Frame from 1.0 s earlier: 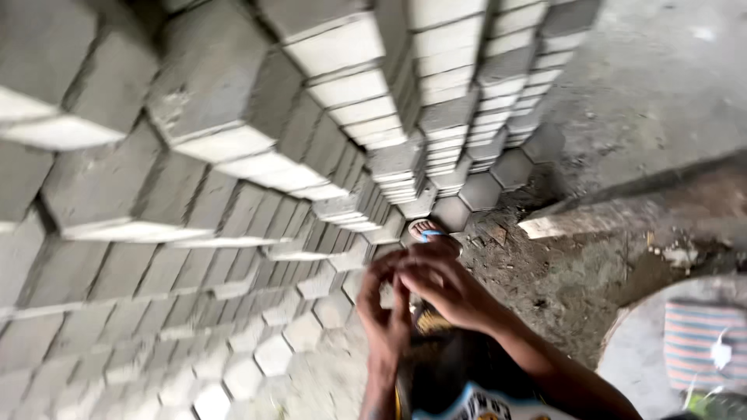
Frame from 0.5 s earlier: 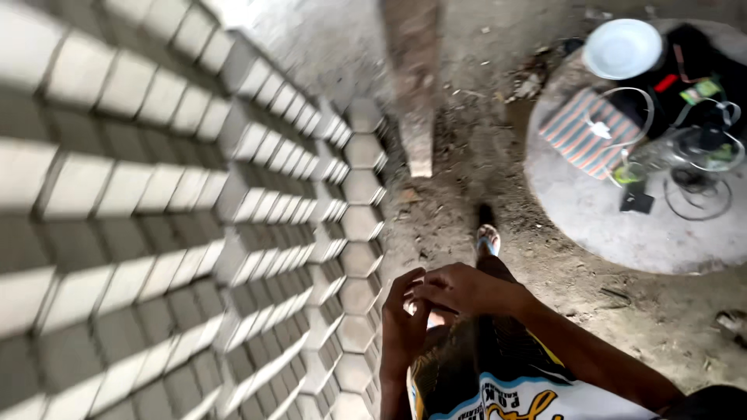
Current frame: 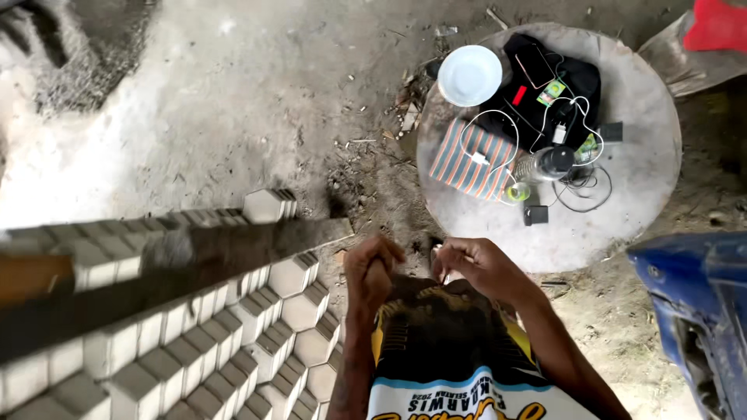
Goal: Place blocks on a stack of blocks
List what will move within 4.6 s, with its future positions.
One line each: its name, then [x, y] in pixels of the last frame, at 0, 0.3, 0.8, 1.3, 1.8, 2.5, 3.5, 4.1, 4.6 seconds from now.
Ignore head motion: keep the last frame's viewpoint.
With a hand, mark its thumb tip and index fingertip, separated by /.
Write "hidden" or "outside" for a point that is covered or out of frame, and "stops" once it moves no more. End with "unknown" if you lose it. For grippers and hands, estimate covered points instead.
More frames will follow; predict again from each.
left hand: [377, 243]/[398, 257] [334, 95]/[362, 111] outside outside outside outside outside outside outside
right hand: [428, 259]/[430, 276] [426, 127]/[410, 136] outside outside outside outside outside outside outside

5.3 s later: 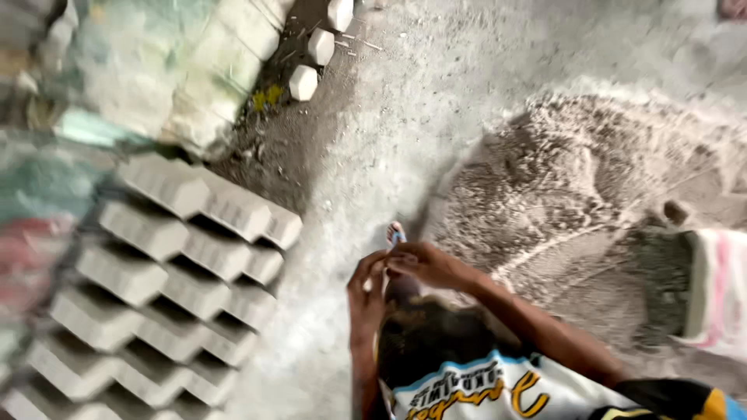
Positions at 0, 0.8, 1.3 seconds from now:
left hand: [374, 267]/[383, 259] outside outside
right hand: [387, 267]/[384, 277] outside outside

